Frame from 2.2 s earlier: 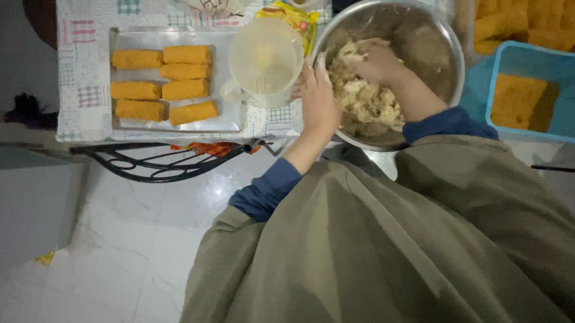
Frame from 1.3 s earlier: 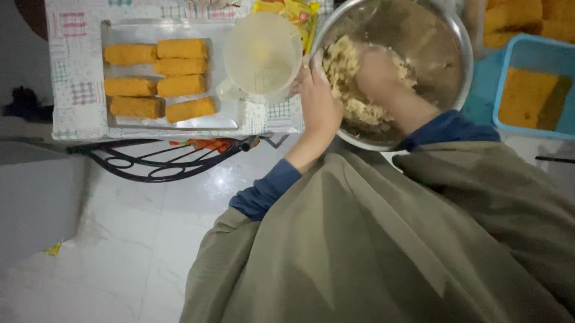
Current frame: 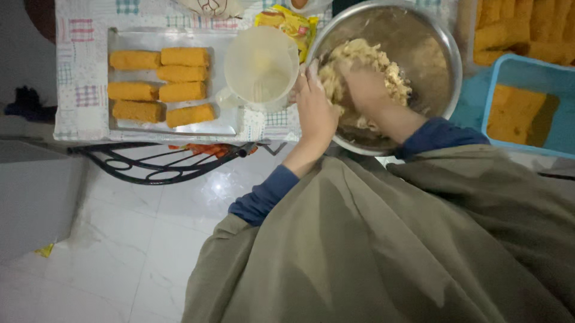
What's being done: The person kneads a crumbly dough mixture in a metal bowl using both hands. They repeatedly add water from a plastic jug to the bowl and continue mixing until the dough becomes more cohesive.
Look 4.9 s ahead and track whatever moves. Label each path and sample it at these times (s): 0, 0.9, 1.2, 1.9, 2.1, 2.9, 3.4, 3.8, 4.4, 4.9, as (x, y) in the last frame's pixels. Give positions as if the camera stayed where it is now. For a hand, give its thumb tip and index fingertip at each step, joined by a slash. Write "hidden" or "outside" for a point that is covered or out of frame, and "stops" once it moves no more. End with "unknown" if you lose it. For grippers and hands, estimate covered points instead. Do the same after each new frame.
crumbly pale yellow dough: (365, 83) (368, 86) (366, 82) (372, 94) (375, 94) (364, 89) (363, 88) (359, 80) (356, 76) (362, 83)
left hand: (327, 101)/(313, 61) (325, 99)/(310, 59) (326, 105)/(310, 63) (334, 105)/(304, 59) (324, 100)/(302, 58) (321, 96)/(300, 52) stops
right hand: (352, 86)/(345, 73) (365, 123)/(354, 112) (346, 110)/(343, 96) (329, 101)/(320, 73) (342, 128)/(334, 104) (353, 76)/(358, 58) (383, 129)/(394, 104) (354, 108)/(362, 83) (360, 72)/(355, 56) (386, 74)/(389, 46)

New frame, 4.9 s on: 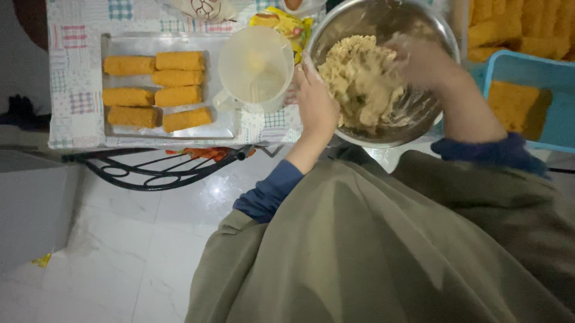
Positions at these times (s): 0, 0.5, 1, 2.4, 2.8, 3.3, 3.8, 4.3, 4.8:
large metal mixing bowl: (382, 70) (383, 73) (389, 81) (383, 75) (383, 77) (380, 81) (382, 82) (383, 77) (380, 77)
crumbly pale yellow dough: (361, 81) (364, 94) (368, 98) (368, 92) (367, 85) (364, 94) stops
right hand: (385, 71)/(388, 43) (350, 115)/(351, 94) (341, 117)/(340, 79) (354, 136)/(344, 111) (333, 108)/(329, 90) (347, 109)/(342, 89) (344, 128)/(338, 105) (337, 128)/(330, 116) (335, 89)/(330, 63)

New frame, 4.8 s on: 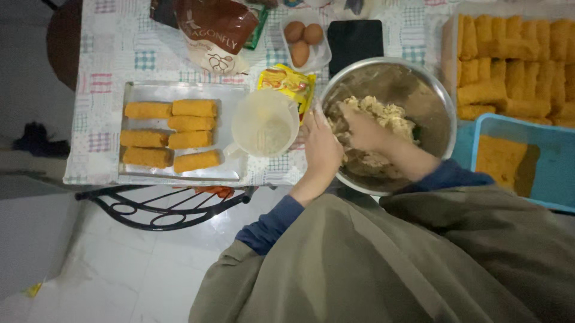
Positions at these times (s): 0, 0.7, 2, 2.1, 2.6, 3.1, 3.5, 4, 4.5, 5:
crumbly pale yellow dough: (371, 135) (365, 132) (368, 142) (367, 136) (368, 129) (368, 135) (368, 129) (367, 122) (367, 131) (374, 119)
left hand: (330, 136)/(314, 101) (328, 132)/(315, 100) (331, 135)/(315, 102) (331, 135)/(316, 102) (331, 134)/(317, 100) (332, 132)/(314, 99) (328, 134)/(314, 98) (330, 130)/(314, 96) (329, 132)/(314, 99) (364, 103)/(344, 77)
right hand: (342, 132)/(338, 109) (351, 149)/(361, 137) (351, 154)/(351, 136) (348, 167)/(349, 147) (339, 148)/(333, 132) (345, 107)/(353, 93) (346, 169)/(345, 141) (336, 136)/(334, 123) (352, 150)/(348, 98) (372, 135)/(374, 83)

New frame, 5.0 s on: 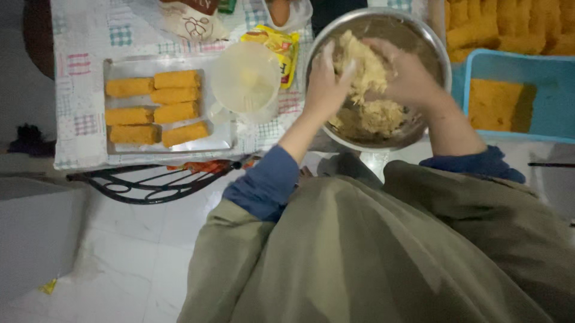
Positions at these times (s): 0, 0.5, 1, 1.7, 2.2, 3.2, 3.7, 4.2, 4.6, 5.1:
crumbly pale yellow dough: (365, 83) (372, 83) (372, 98) (371, 89) (372, 95) (365, 94) (363, 94) (365, 91) (362, 96) (367, 89)
left hand: (353, 66)/(332, 41) (358, 46)/(342, 43) (355, 65)/(361, 64) (360, 56)/(357, 55) (364, 62)/(347, 53) (348, 47)/(337, 48) (344, 53)/(343, 55) (353, 48)/(355, 53) (359, 64)/(357, 58) (347, 55)/(348, 48)
right hand: (365, 99)/(363, 43) (379, 70)/(381, 40) (384, 56)/(377, 58) (379, 46)/(381, 44) (391, 50)/(377, 61) (387, 47)/(373, 55) (377, 50)/(369, 42) (389, 47)/(374, 59) (385, 45)/(363, 51) (356, 55)/(364, 33)

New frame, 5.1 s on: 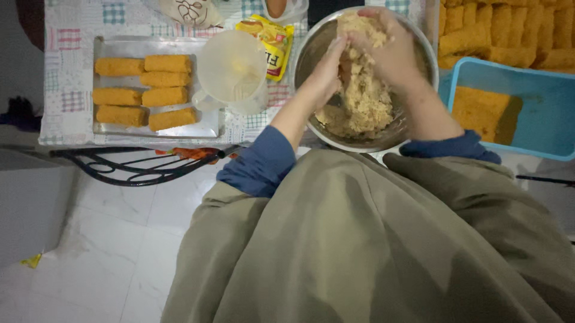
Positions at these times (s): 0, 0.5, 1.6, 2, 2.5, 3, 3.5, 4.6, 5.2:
large metal mixing bowl: (365, 80) (363, 85) (359, 79) (359, 77) (360, 75) (360, 72) (363, 74) (364, 75) (367, 68)
crumbly pale yellow dough: (363, 76) (357, 94) (351, 97) (343, 89) (346, 91) (342, 88) (344, 83) (341, 99) (353, 94)
left hand: (345, 40)/(347, 35) (320, 86)/(327, 75) (315, 83)/(317, 68) (314, 86)/(316, 69) (314, 80)/(317, 68) (315, 78)/(318, 66) (317, 76)/(319, 67) (312, 74)/(319, 56) (312, 73)/(318, 52)
right hand: (353, 38)/(363, 17) (355, 75)/(377, 46) (311, 118)/(314, 84) (325, 90)/(329, 77) (353, 102)/(375, 87) (338, 111)/(352, 102) (328, 106)/(329, 77) (324, 109)/(325, 75) (318, 115)/(318, 106)

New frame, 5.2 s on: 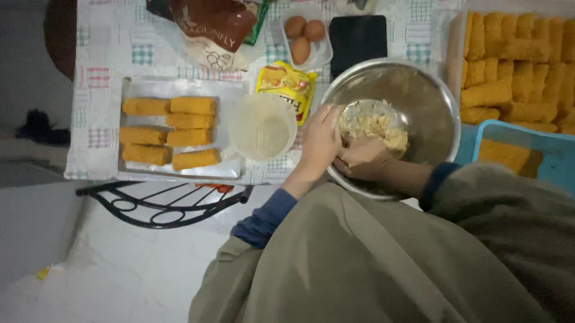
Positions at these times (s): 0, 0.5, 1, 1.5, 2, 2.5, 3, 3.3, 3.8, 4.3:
crumbly pale yellow dough: (373, 144) (369, 140) (366, 151) (371, 152) (378, 144) (369, 144) (363, 141) (370, 139) (375, 148) (367, 133)
left hand: (334, 125)/(341, 106) (337, 129)/(343, 110) (323, 145)/(335, 123) (327, 140)/(336, 124) (331, 145)/(340, 129) (334, 148)/(339, 133) (353, 177)/(362, 165) (343, 147)/(346, 139) (351, 149)/(349, 148) (346, 155)/(344, 155)
right hand: (338, 162)/(338, 152) (346, 114)/(350, 98) (333, 127)/(333, 119) (358, 189)/(355, 169) (343, 161)/(339, 147) (360, 130)/(371, 109) (356, 121)/(373, 114) (354, 139)/(359, 125) (360, 168)/(359, 145) (345, 155)/(342, 137)

